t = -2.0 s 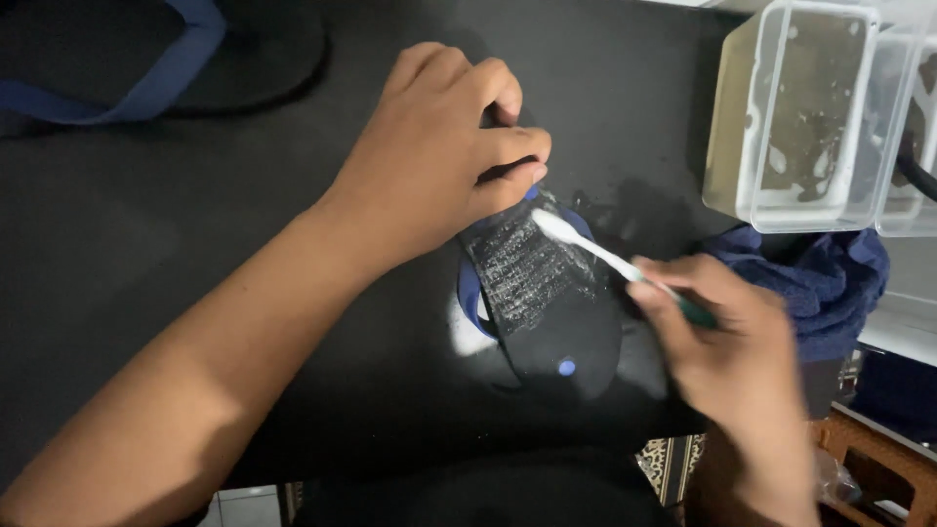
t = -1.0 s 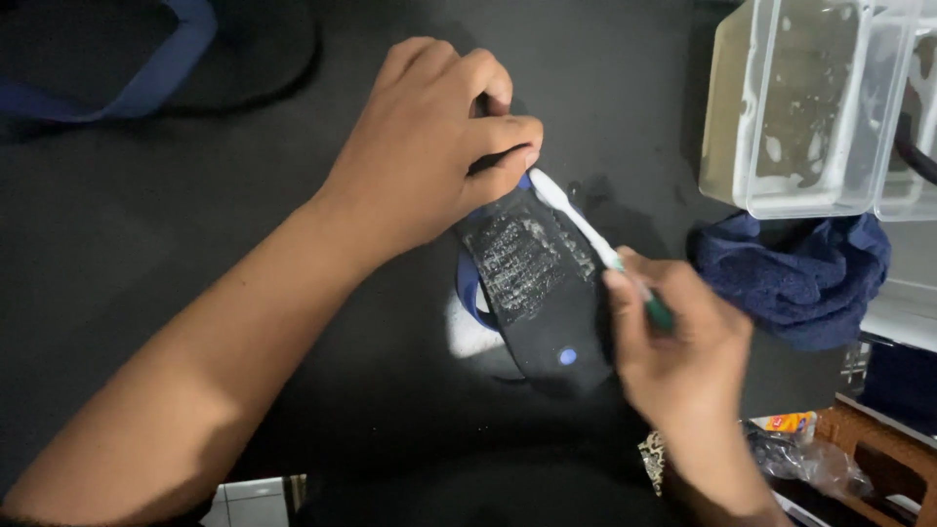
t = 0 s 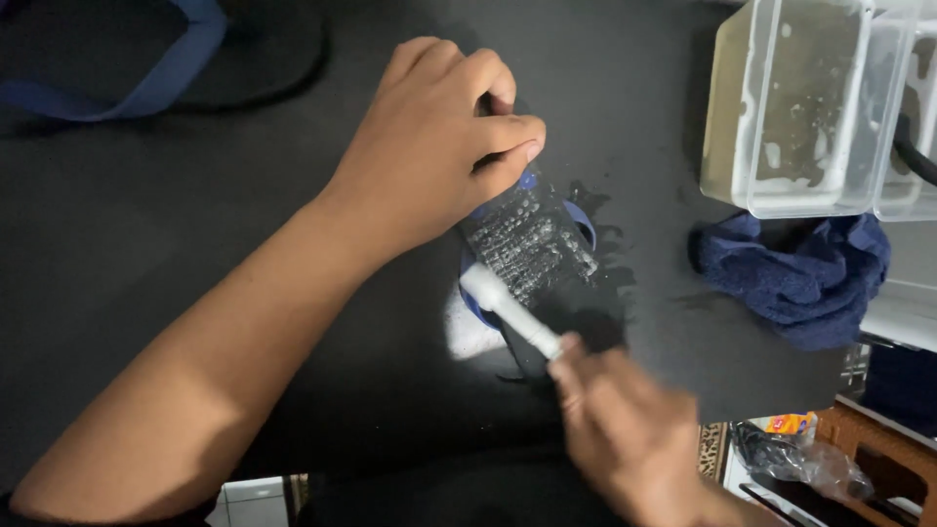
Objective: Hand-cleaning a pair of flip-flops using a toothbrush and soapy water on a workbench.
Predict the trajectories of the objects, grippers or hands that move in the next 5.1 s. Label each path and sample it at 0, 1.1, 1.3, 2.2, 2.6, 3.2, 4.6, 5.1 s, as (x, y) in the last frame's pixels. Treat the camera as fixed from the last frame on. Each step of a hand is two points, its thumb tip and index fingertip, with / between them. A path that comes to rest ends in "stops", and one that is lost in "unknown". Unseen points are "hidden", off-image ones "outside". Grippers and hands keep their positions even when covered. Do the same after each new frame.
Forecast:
black flip-flop with blue straps: (521, 237) (568, 234) (569, 247) (547, 263) stops
white and green toothbrush: (545, 341) outside (909, 219) (902, 167) (899, 168) (914, 173) stops
black-handled brush: (916, 161) (916, 161) (916, 161) (916, 161) outside outside outside outside
left hand: (528, 138)/(524, 156) (564, 210)/(568, 134) (582, 217)/(584, 166) (542, 135)/(547, 111) (546, 141)/(548, 114) (548, 136)/(547, 110) (531, 134)/(571, 110) (545, 193)/(575, 179)
right hand: (561, 376)/(559, 355) outside (896, 230)/(911, 213) (911, 142)/(910, 136) (893, 129)/(886, 130) outside outside unknown

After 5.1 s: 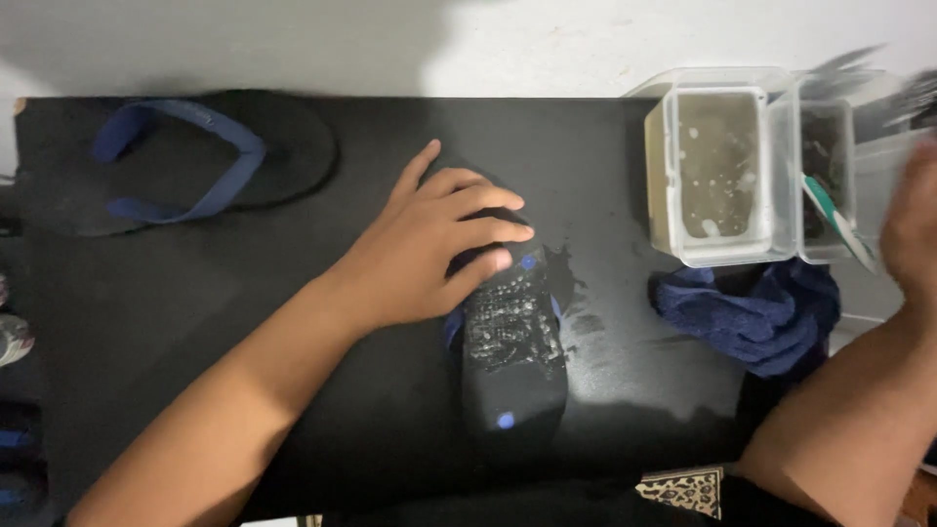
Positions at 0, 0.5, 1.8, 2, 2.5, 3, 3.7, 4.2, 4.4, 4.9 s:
black flip-flop with blue straps: (509, 319) (499, 320) (499, 316) (495, 301) (489, 301) (486, 310) (490, 308) (504, 294) (507, 295) (517, 304)
black-handled brush: (877, 143) (811, 157) (384, 330) (367, 357) (297, 365) (276, 339) (324, 343) (407, 366) (399, 329) (365, 292)
left hand: (502, 258)/(527, 245) (494, 278)/(524, 257) (465, 333)/(470, 261) (461, 317)/(482, 268) (458, 293)/(476, 264) (456, 297)/(460, 258) (457, 299)/(463, 262) (462, 294)/(460, 255) (463, 295)/(490, 240) (467, 333)/(502, 245)

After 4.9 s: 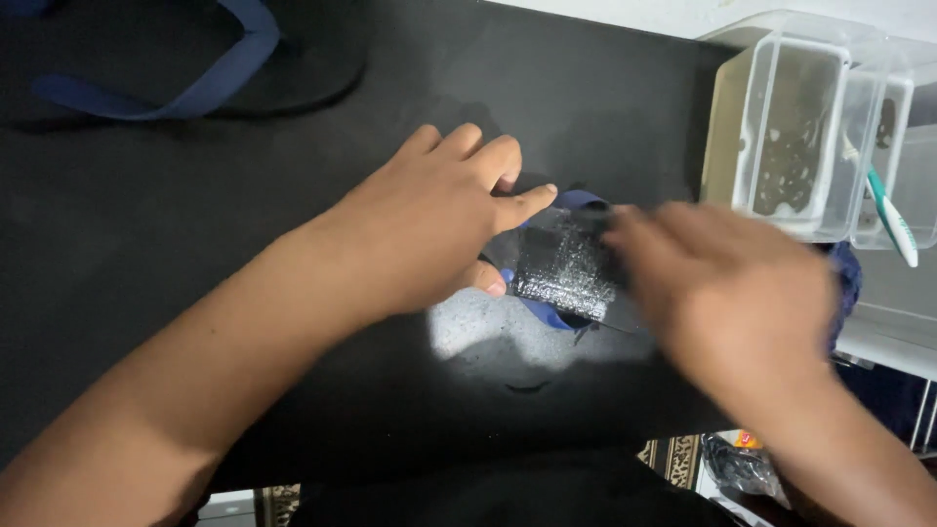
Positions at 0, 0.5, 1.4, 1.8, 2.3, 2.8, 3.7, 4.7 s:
black flip-flop with blue straps: (556, 261) (558, 251) (540, 232) (541, 229) (545, 224) (548, 226) (552, 226) (547, 220)
black-handled brush: (609, 227) (655, 217) (569, 194) (572, 215) (605, 243) (555, 298) (548, 304) (600, 239)
left hand: (495, 289)/(546, 192) (499, 294)/(526, 182) (530, 324)/(453, 229) stops
right hand: (638, 215)/(629, 224) (679, 220)/(687, 231) (596, 207)/(576, 187) (601, 263)/(570, 219) (620, 288)/(601, 258) (608, 330)/(582, 287) (612, 341)/(580, 287) (623, 297)/(603, 250)

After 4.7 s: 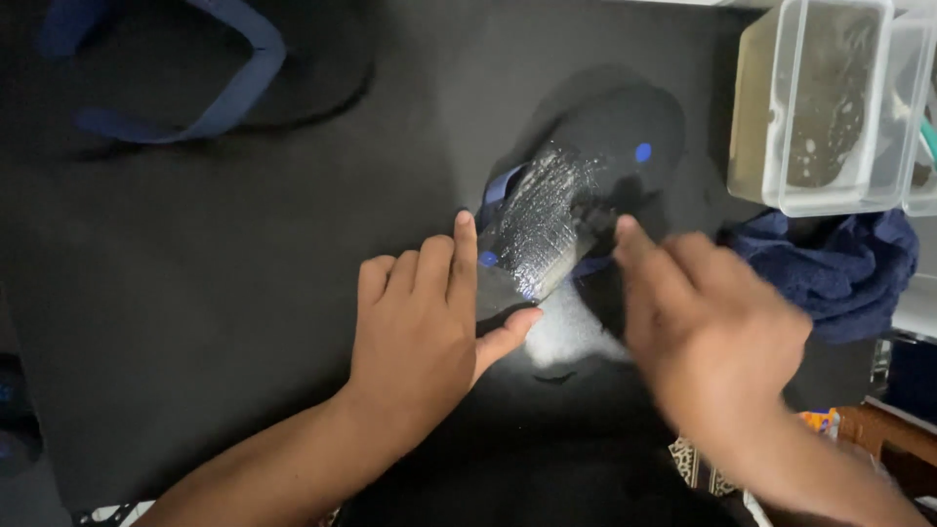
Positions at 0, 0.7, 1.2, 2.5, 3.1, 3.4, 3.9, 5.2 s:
black flip-flop with blue straps: (556, 212) (560, 217) (558, 214) (547, 220) (553, 218) (552, 216) (558, 219) (547, 256)
black-handled brush: (612, 228) (564, 295) (612, 223) (550, 219) (564, 257) (524, 279) (669, 249) (930, 201)
left hand: (545, 312)/(465, 224) (536, 313)/(467, 223) (541, 310)/(464, 224) (542, 314)/(462, 224) (547, 310)/(465, 222) (545, 312)/(464, 220) (538, 313)/(469, 219) (488, 321)/(471, 222)
right hand: (639, 287)/(615, 240) (613, 327)/(580, 287) (639, 272)/(611, 231) (605, 230)/(561, 199) (602, 271)/(575, 252) (563, 290)/(547, 260) (686, 264)/(687, 234) (808, 296)/(852, 264)

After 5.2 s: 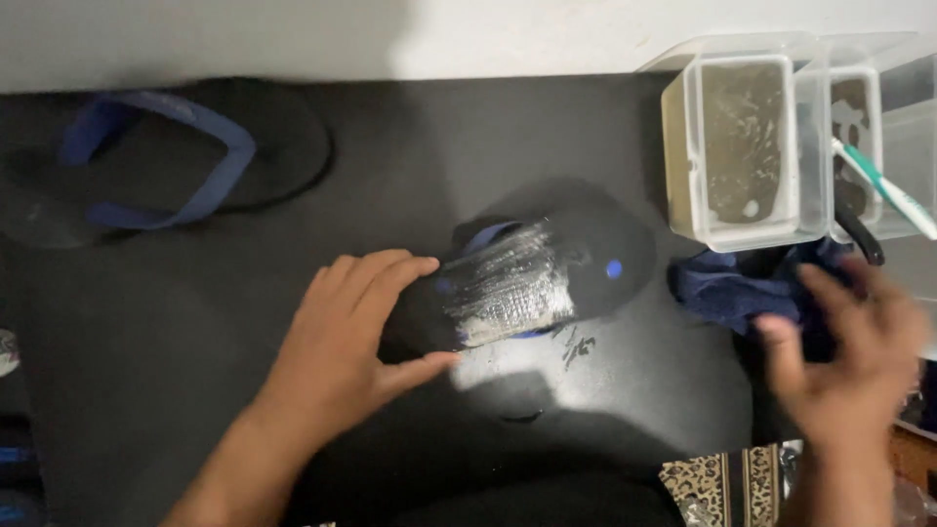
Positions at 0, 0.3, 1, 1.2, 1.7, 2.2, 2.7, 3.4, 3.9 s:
black flip-flop with blue straps: (505, 293) (499, 313) (499, 305) (490, 307) (510, 288) (504, 308) stops
dark blue cloth: (761, 288) (786, 357) (598, 255) (525, 242) (454, 275) (579, 287) (518, 321) (540, 285) (706, 340)
left hand: (455, 357)/(432, 266) (442, 374)/(440, 280) (430, 361)/(440, 279) (435, 361)/(438, 278) (413, 341)/(406, 237) (440, 366)/(434, 271) (434, 356)/(440, 276) stops
right hand: (771, 313)/(807, 280) (784, 369)/(825, 332) (637, 289)/(618, 258) (548, 288)/(521, 266) (414, 341)/(401, 336) (571, 299)/(570, 233) (481, 383)/(454, 347) (518, 320)/(474, 276) (704, 320)/(683, 268)

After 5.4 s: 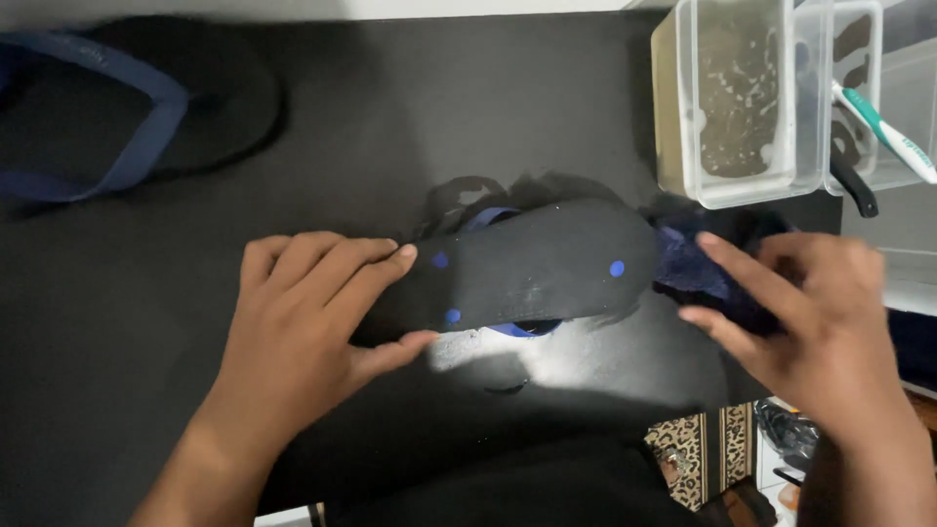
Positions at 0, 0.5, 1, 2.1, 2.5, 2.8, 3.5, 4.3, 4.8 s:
black flip-flop with blue straps: (501, 275) (504, 244) (537, 277) (521, 219) (522, 218) (522, 217) (520, 218) (513, 212) (513, 212)
white and green toothbrush: (881, 130) (881, 130) (881, 130) (881, 130) (891, 107) (930, 91) outside (884, 99) (589, 320)
dark blue cloth: (739, 275) (769, 252) stops
left hand: (440, 332)/(407, 262) (474, 358)/(399, 318) (493, 272)/(584, 236) (553, 241)/(573, 153) (555, 241)/(573, 153) (554, 242)/(574, 152) (553, 241)/(573, 154) (543, 230)/(565, 144) (545, 225)/(570, 142)
right hand: (700, 320)/(711, 249) (797, 290)/(818, 239) (866, 179)/(875, 148) (850, 151)/(861, 165) (851, 104)/(890, 76) (898, 93)/(925, 92) outside/(926, 97) (907, 107)/(884, 102) (613, 329)/(622, 318)

